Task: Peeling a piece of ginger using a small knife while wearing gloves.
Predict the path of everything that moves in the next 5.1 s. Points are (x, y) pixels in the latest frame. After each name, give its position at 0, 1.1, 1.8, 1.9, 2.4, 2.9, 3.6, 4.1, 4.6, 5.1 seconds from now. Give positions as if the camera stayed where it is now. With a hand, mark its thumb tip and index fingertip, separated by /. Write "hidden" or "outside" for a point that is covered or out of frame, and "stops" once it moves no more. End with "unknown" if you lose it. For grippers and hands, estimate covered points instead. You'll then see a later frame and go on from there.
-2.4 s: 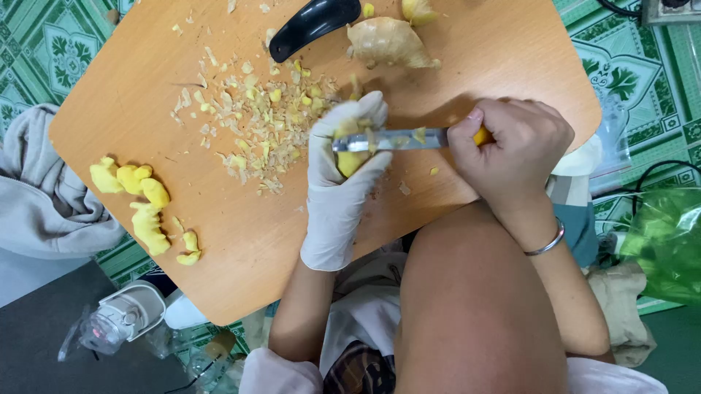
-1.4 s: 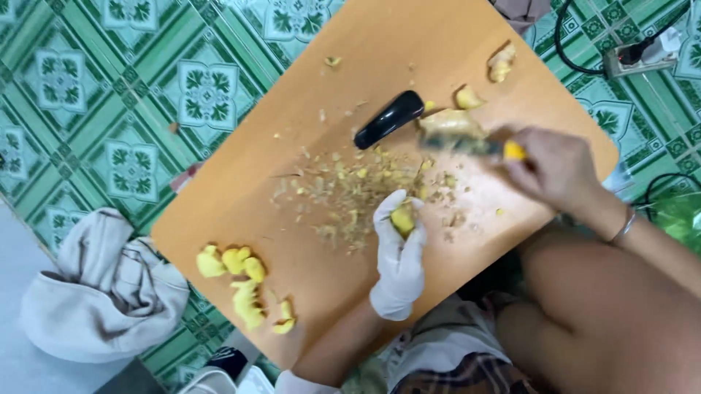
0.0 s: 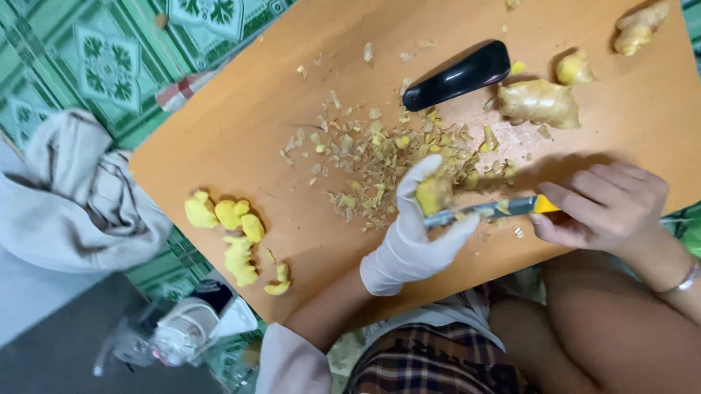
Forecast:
small knife with yellow handle: (530, 205) (525, 189) (524, 192) (527, 194) (532, 189) stops
partly peeled ginger piece: (433, 195) (422, 185) (421, 198) (424, 208) (424, 188) (434, 183) (424, 186) (427, 190) (430, 190) (421, 206)
left hand: (469, 220)/(430, 164) (455, 213)/(422, 156) (459, 215)/(432, 171) (465, 219)/(445, 183) (462, 212)/(429, 165) (460, 214)/(432, 158) (468, 225)/(429, 163) (468, 222)/(436, 167) (471, 219)/(440, 170) (455, 209)/(422, 184)
right hand: (532, 196)/(544, 182) (522, 182)/(530, 168) (523, 186)/(529, 167) (523, 188)/(530, 168) (530, 182)/(535, 169) (526, 186)/(534, 170) (534, 183)/(540, 165) (529, 185)/(537, 170) (531, 185)/(539, 170) (530, 181)/(537, 165)

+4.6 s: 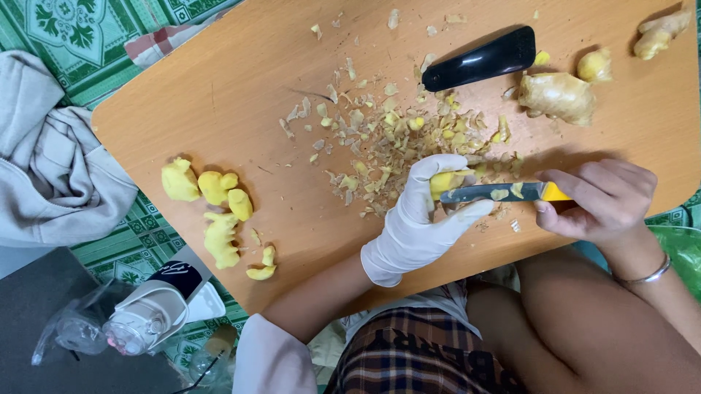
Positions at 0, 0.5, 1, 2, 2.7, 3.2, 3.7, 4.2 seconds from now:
partly peeled ginger piece: (446, 183) (436, 198) (443, 180) (453, 177) (458, 186) (455, 192) (449, 203) (454, 182)
left hand: (486, 215)/(460, 162) (470, 204)/(441, 176) (470, 201)/(452, 156) (482, 207)/(469, 148) (487, 212)/(483, 160) (487, 217)/(485, 173) (484, 212)/(482, 178) (489, 219)/(472, 141)

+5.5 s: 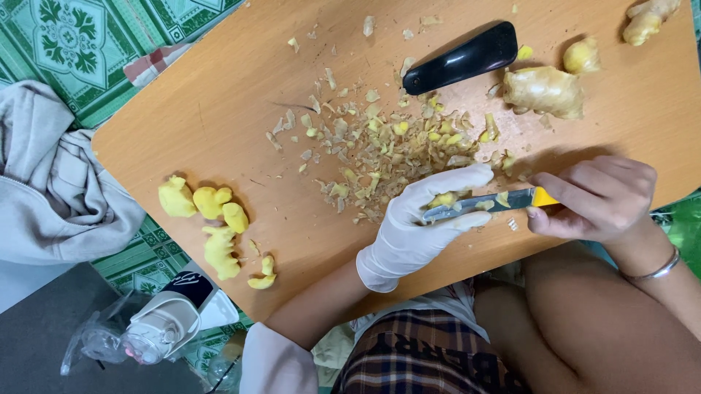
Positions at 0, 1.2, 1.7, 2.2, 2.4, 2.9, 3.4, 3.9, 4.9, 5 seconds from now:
small knife with yellow handle: (528, 197) (528, 199) (532, 201) (578, 173) (564, 182) (532, 208) (533, 203) (531, 207) (513, 215) (518, 210)
partly peeled ginger piece: (444, 200) (451, 205) (449, 194) (459, 195) (459, 187) (462, 182) (460, 180) (463, 183) (481, 195) (477, 187)
left hand: (479, 227)/(478, 179) (481, 223)/(481, 177) (484, 233)/(476, 158) (478, 225)/(463, 175) (479, 212)/(476, 169) (447, 180)/(463, 138) (445, 177)/(462, 137) (450, 179)/(469, 140) (474, 208)/(491, 169) (472, 200)/(480, 148)
right hand: (527, 191)/(537, 176) (528, 193)/(538, 178) (530, 198)/(539, 177) (571, 172)/(579, 162) (559, 181)/(565, 168) (534, 200)/(541, 180) (536, 194)/(542, 175) (534, 199)/(540, 180) (516, 208)/(519, 188) (522, 206)/(527, 185)

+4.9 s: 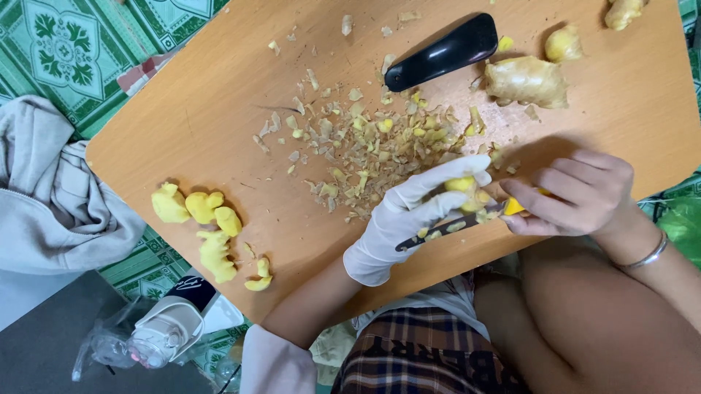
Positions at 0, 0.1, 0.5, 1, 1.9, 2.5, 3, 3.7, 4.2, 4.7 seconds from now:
small knife with yellow handle: (502, 209) (507, 203) (523, 199) (506, 201) (544, 177) (528, 189) (525, 185) (543, 130) (597, 90) (597, 90)
partly peeled ginger piece: (466, 190) (459, 184) (456, 183) (461, 184) (462, 184) (442, 171) (446, 172) (433, 179) (437, 203) (505, 257)
left hand: (459, 204)/(475, 164) (454, 197)/(461, 144) (450, 194)/(466, 153) (455, 195)/(473, 160) (450, 185)/(469, 142) (432, 177)/(444, 134) (436, 180)/(451, 142) (429, 189)/(429, 141) (427, 210)/(428, 161) (484, 257)/(490, 211)
right hand: (504, 202)/(507, 181) (510, 199)/(515, 178) (527, 188)/(533, 170) (510, 190)/(514, 173) (535, 177)/(547, 153) (523, 184)/(538, 164) (522, 180)/(540, 161) (536, 134)/(555, 121) unknown

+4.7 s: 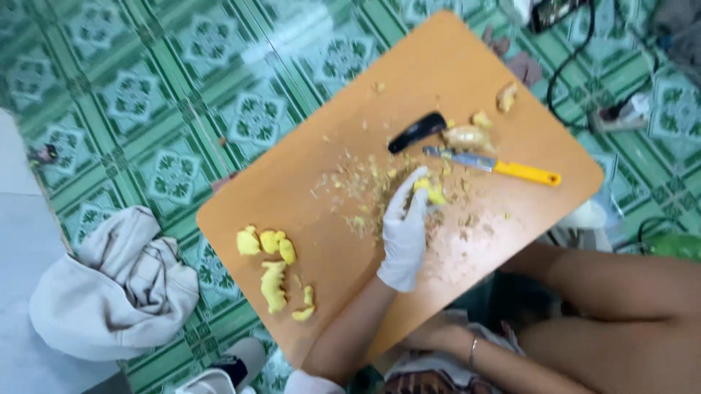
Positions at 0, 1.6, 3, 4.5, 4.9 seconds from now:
small knife with yellow handle: (493, 165) (493, 165) (496, 211) (502, 220) (503, 219)
partly peeled ginger piece: (429, 192) (447, 214) (444, 185) (459, 187) (459, 191)
left hand: (420, 190)/(418, 171) (450, 222)/(444, 200) (463, 204)/(443, 173) (451, 184)/(453, 171) (452, 186)/(455, 176)
right hand: (361, 307)/(365, 300) (625, 239)/(628, 191) (495, 204)/(508, 198) (498, 212)/(511, 202) (498, 213)/(512, 202)

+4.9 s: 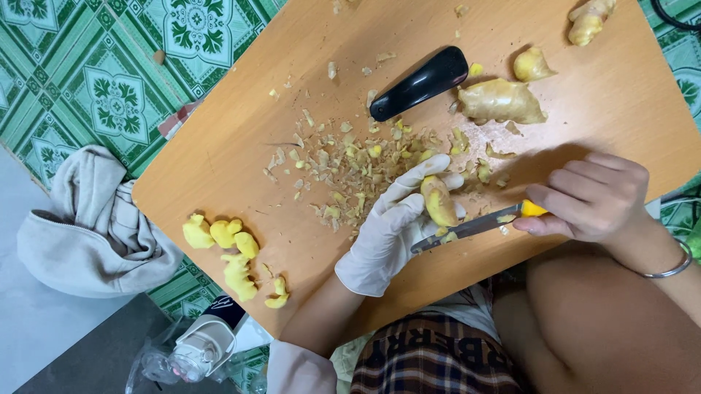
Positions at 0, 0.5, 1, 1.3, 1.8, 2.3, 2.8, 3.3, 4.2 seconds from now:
partly peeled ginger piece: (438, 201) (469, 215) (436, 201) (433, 200) (434, 202) (433, 200) (433, 199) (441, 204) (435, 205)
left hand: (424, 202)/(441, 163) (454, 221)/(474, 184) (421, 202)/(436, 160) (417, 202)/(434, 162) (419, 203)/(437, 162) (419, 201)/(433, 161) (420, 201)/(431, 164) (429, 210)/(445, 171) (423, 212)/(437, 174)
right hand: (508, 212)/(537, 191) (502, 217)/(520, 190) (515, 215)/(535, 194) (509, 214)/(528, 190) (507, 213)/(527, 192) (508, 213)/(527, 191) (505, 213)/(528, 192) (495, 220)/(518, 193) (496, 220)/(519, 190)

